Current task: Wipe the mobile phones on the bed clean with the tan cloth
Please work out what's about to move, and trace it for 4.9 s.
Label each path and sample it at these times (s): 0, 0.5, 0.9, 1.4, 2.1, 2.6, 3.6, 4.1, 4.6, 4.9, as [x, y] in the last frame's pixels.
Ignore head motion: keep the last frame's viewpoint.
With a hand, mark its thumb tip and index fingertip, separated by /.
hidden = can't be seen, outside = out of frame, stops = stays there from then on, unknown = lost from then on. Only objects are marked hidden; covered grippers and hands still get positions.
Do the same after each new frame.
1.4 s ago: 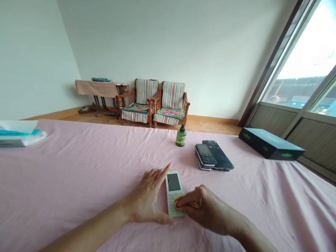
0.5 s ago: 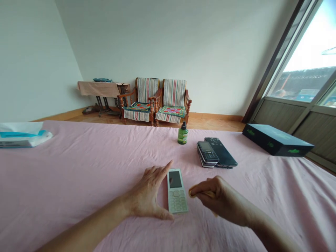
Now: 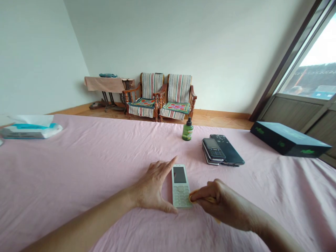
tan cloth: [205, 200] [196, 201] [193, 202] [200, 201] [200, 200] [200, 191] [206, 203] [195, 203] [180, 196] [188, 211]
right hand: [200, 204]/[197, 219] [194, 205]/[192, 219] [190, 206]/[195, 220] [195, 206]/[195, 224] [193, 206]/[191, 221] [191, 191]/[188, 204] [200, 207]/[197, 224] [189, 206]/[194, 222] [182, 199]/[183, 212] [197, 213]/[187, 228]

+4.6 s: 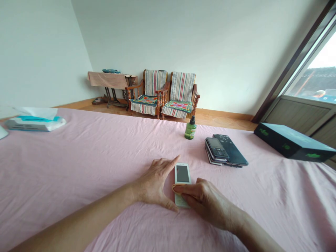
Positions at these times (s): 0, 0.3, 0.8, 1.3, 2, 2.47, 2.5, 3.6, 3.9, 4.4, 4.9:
white keypad phone: [183, 183] [184, 184] [185, 184] [185, 184] [185, 184] [188, 183] [189, 183] [170, 176] [172, 178] [175, 176] [170, 179]
tan cloth: [183, 194] [191, 209] [204, 206] [206, 203] [190, 208] [192, 210] [195, 210] [170, 183] [171, 170] [168, 177] [189, 179]
left hand: [179, 214]/[181, 158] [180, 211]/[181, 157] [181, 214]/[182, 157] [181, 213]/[182, 157] [182, 210]/[182, 157] [182, 210]/[181, 156] [182, 210]/[181, 156] [167, 197]/[162, 200] [164, 199]/[163, 205] [164, 198]/[164, 203] [165, 194]/[174, 181]
right hand: [185, 196]/[185, 210] [199, 212]/[190, 225] [208, 210]/[196, 216] [211, 206]/[198, 214] [205, 213]/[202, 233] [208, 216]/[194, 230] [209, 216]/[194, 228] [171, 194]/[161, 191] [176, 180]/[166, 173] [171, 195]/[162, 181] [181, 161]/[183, 174]

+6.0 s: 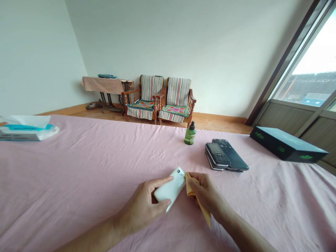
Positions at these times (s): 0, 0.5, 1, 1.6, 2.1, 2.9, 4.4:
white keypad phone: [171, 188] [174, 187] [174, 181] [173, 181] [172, 181] [174, 174] [171, 181]
tan cloth: [196, 195] [200, 192] [193, 187] [181, 163] [181, 163] [165, 188] [186, 187]
left hand: [168, 202]/[174, 176] [174, 211]/[175, 183] [164, 198]/[166, 203] [164, 194]/[166, 201] [163, 194]/[164, 203] [164, 194]/[163, 202] [169, 189]/[172, 178]
right hand: [187, 180]/[187, 188] [189, 173]/[190, 186] [186, 171]/[181, 165] [184, 175]/[178, 163] [185, 173]/[179, 161] [177, 209]/[163, 186] [186, 209]/[183, 183]

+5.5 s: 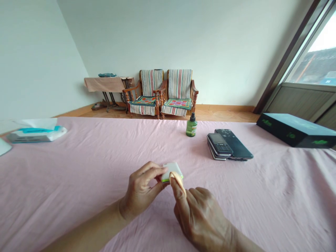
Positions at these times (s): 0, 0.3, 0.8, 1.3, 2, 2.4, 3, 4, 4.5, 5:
white keypad phone: [171, 172] [173, 178] [173, 185] [172, 186] [162, 183] [161, 181] [144, 185] [128, 186] stops
tan cloth: [179, 182] [191, 167] [175, 192] [175, 176] hidden hidden [149, 195] [125, 195] [126, 192] [135, 183]
left hand: [169, 180]/[170, 170] [170, 190]/[173, 179] [169, 216]/[173, 165] [169, 214]/[172, 161] [154, 214]/[167, 159] [156, 210]/[165, 157] [138, 215]/[150, 158] [122, 217]/[130, 153] stops
right hand: [180, 200]/[171, 177] [196, 179]/[187, 166] [186, 199]/[178, 210] [179, 185]/[175, 184] unknown

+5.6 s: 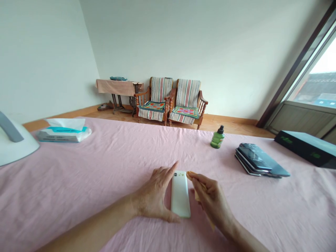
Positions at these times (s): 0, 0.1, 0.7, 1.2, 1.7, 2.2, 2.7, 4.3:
white keypad phone: [180, 193] [180, 194] [175, 188] [169, 177] [153, 170] [154, 167] [133, 152] [109, 156]
tan cloth: [196, 190] [196, 193] [203, 195] [202, 194] [201, 194] [201, 195] [200, 196] [281, 166]
left hand: [179, 224]/[178, 162] [179, 225]/[178, 163] [179, 216]/[185, 175] [166, 184]/[170, 183] [152, 163]/[153, 163] [154, 173]/[154, 158] [137, 156]/[132, 153] unknown
right hand: [190, 181]/[183, 181] [190, 176]/[184, 178] [196, 172]/[191, 178] [194, 172]/[190, 174] [193, 174]/[187, 176] [193, 176]/[186, 181] [192, 177]/[185, 181] [267, 152]/[271, 155]

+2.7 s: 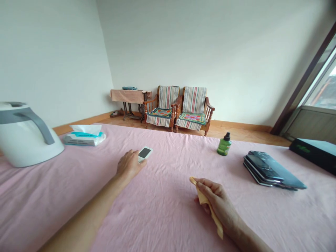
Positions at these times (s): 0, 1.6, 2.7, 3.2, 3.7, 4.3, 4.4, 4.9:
white keypad phone: [143, 155] [121, 158] stops
tan cloth: [205, 200] [297, 177] [289, 191] [248, 191] [202, 178] [200, 180] [200, 181] [199, 177]
black keypad phone: [264, 167] hidden [251, 172] [210, 167] [168, 162] [165, 158] [163, 159] [162, 157]
silver-edged keypad phone: [260, 176] hidden [251, 186] [209, 179] [169, 173] [171, 166] [170, 165] [171, 163]
large dark smartphone: [281, 171] [286, 173] [265, 177] [229, 176] [189, 168] [188, 167] stops
right hand: [197, 180]/[191, 185] [280, 161]/[285, 164] [271, 169]/[266, 173] [238, 170]/[234, 176] [197, 161]/[194, 167] [197, 163]/[194, 161] stops

